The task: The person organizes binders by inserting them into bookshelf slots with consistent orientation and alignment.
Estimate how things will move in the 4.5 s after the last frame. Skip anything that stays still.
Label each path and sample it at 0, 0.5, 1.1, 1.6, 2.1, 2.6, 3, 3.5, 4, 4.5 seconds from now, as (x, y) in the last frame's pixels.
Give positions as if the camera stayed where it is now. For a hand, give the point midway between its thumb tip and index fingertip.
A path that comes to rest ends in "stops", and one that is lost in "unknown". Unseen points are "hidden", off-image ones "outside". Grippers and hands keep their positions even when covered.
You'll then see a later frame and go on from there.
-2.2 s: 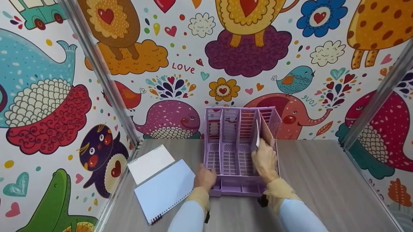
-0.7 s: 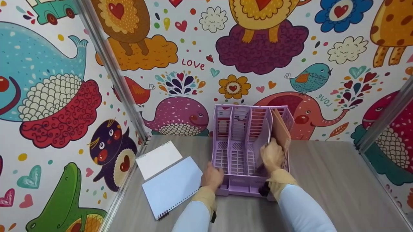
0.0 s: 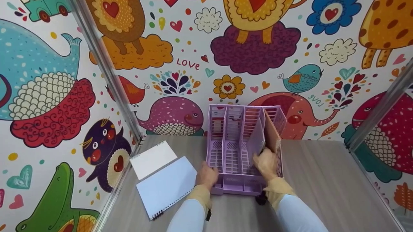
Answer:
salmon pink notebook: (272, 134) (269, 138) (268, 140) (269, 146) stops
left hand: (211, 169) (211, 169) (210, 167) (210, 167) (209, 170) (200, 178) (193, 182) (182, 188) (177, 192) (175, 195)
right hand: (259, 156) (257, 164) (253, 165) (245, 164) (231, 173) (220, 179) (210, 181) (205, 182) (199, 183) (199, 185)

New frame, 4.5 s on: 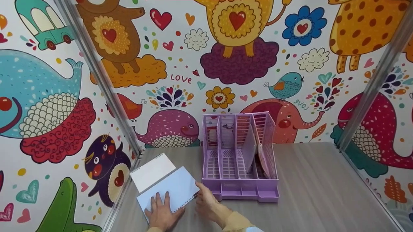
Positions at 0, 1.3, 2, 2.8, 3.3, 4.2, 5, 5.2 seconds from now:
large light blue spiral notebook: (168, 195) (169, 199) (170, 198) (171, 200) (169, 197) (173, 187) (176, 180) (177, 178)
left hand: (175, 204) (174, 214) (169, 216) (169, 218) (166, 220) (169, 211) (175, 206) (176, 204)
right hand: (197, 192) (191, 195) (191, 200) (186, 200) (187, 197) (183, 190) (181, 189) (181, 187)

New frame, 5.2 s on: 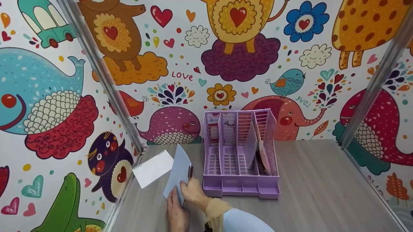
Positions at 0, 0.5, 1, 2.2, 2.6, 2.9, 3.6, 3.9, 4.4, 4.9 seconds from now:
large light blue spiral notebook: (178, 175) (180, 168) (181, 162) (190, 150) (195, 142) (201, 136) (221, 130) (229, 132) (245, 130) (268, 115)
left hand: (177, 200) (184, 194) (191, 186) (197, 186) (199, 179) (200, 177) (204, 176) stops
right hand: (182, 183) (183, 181) (184, 177) (194, 159) (199, 152) (205, 148) (226, 144) (234, 145) (251, 142) (270, 127)

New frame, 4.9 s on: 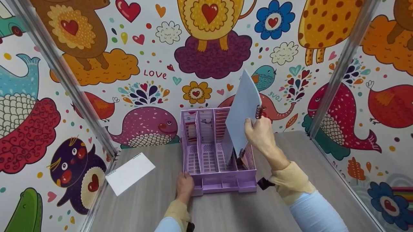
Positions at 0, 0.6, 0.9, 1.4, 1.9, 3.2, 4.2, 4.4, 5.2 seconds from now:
large light blue spiral notebook: (243, 111) (252, 114) (250, 119) (249, 125) (247, 127) (245, 135) stops
right hand: (246, 123) (257, 127) (255, 131) (251, 133) (247, 131) (247, 140) (248, 145) (248, 144) (247, 147)

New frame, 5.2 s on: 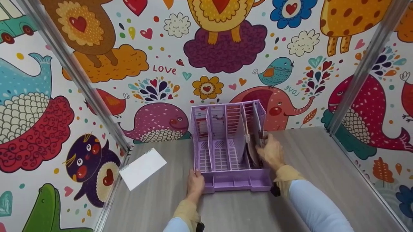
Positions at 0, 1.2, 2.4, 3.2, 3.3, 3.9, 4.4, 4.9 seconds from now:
small white spiral notebook: (143, 169) (143, 169) (143, 169) (143, 168) (142, 169) (142, 172) (143, 179) (145, 180)
left hand: (196, 173) (194, 173) (165, 185) (151, 184) (152, 186) (155, 186) (164, 189) (155, 185)
right hand: (261, 145) (242, 161) (260, 159) (266, 164) (266, 165) stops

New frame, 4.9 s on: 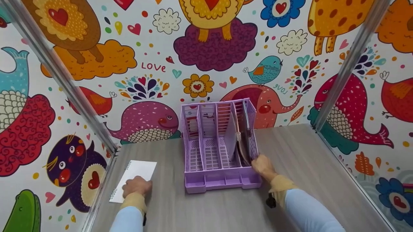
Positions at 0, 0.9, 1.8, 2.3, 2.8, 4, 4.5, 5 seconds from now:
small white spiral notebook: (134, 182) (139, 181) (149, 185) (154, 171) (168, 153) (221, 130) (231, 135) hidden
left hand: (144, 186) (131, 191) (139, 198) (146, 179) (162, 166) (220, 148) (227, 140) unknown

